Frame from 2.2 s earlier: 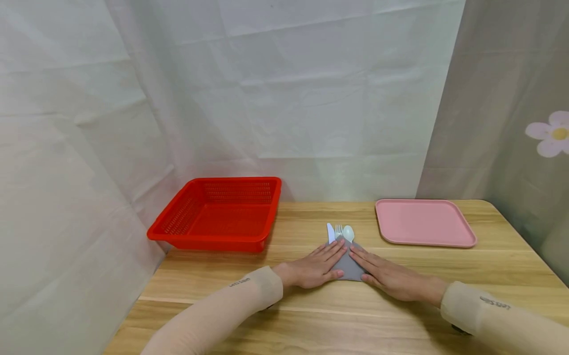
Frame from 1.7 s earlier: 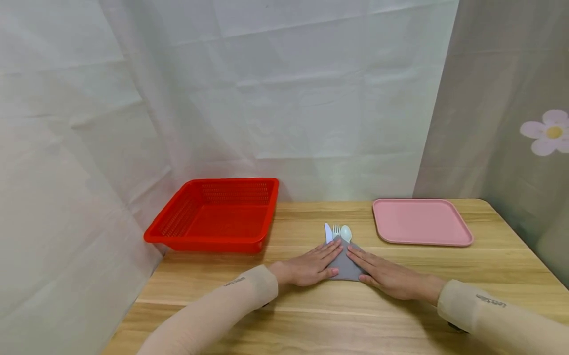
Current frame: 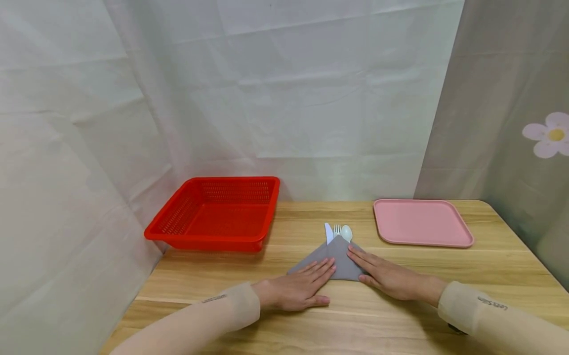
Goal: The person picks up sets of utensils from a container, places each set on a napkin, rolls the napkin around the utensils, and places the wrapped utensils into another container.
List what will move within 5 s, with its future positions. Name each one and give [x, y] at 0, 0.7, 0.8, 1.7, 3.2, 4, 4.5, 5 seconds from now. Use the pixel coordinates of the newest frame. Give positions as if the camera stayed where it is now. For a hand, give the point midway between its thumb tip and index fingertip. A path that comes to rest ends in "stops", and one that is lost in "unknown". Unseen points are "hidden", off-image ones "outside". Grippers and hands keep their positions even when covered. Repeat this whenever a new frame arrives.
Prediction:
left hand: [324, 284] [303, 283] [303, 283] [333, 258] [336, 261] stops

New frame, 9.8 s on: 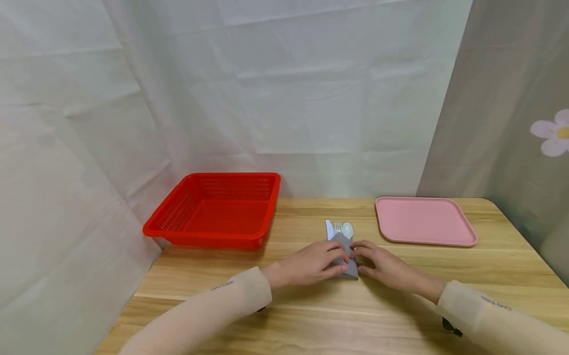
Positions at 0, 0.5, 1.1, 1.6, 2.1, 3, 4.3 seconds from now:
left hand: [337, 267] [322, 276] [319, 276] [319, 276] [318, 277] [326, 270] [323, 273]

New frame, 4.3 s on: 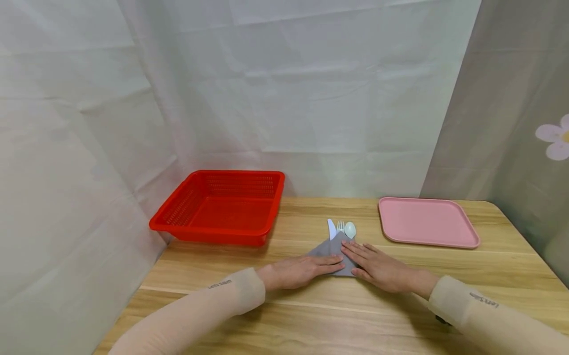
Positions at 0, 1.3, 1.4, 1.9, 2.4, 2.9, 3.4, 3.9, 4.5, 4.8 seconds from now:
right hand: [337, 260] [346, 255] [347, 257] [353, 286] [348, 266] [334, 254] stops

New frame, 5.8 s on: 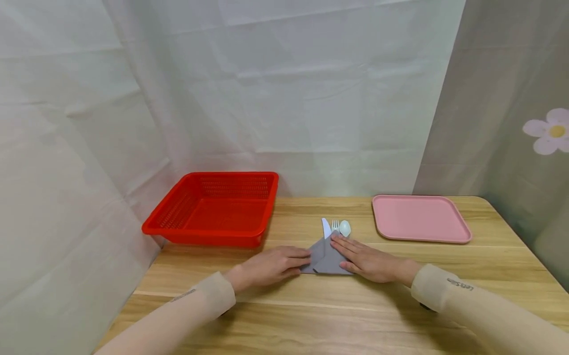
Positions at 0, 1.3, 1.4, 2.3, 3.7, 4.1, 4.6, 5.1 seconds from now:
left hand: [297, 269] [298, 264] [299, 266] [303, 271] [327, 266] [331, 266] [331, 260] [328, 272]

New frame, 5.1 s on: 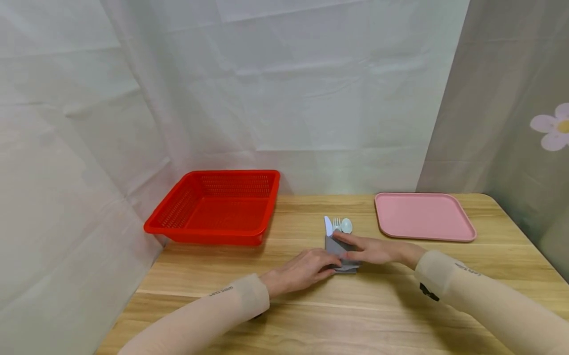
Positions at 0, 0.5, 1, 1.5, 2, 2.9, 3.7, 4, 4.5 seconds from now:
left hand: [330, 271] [327, 267] [325, 270] [324, 273] [327, 270] [331, 266] [327, 261] stops
right hand: [329, 245] [330, 252] [330, 252] [330, 252] [329, 250] [331, 252] [332, 258] [340, 269] [337, 272]

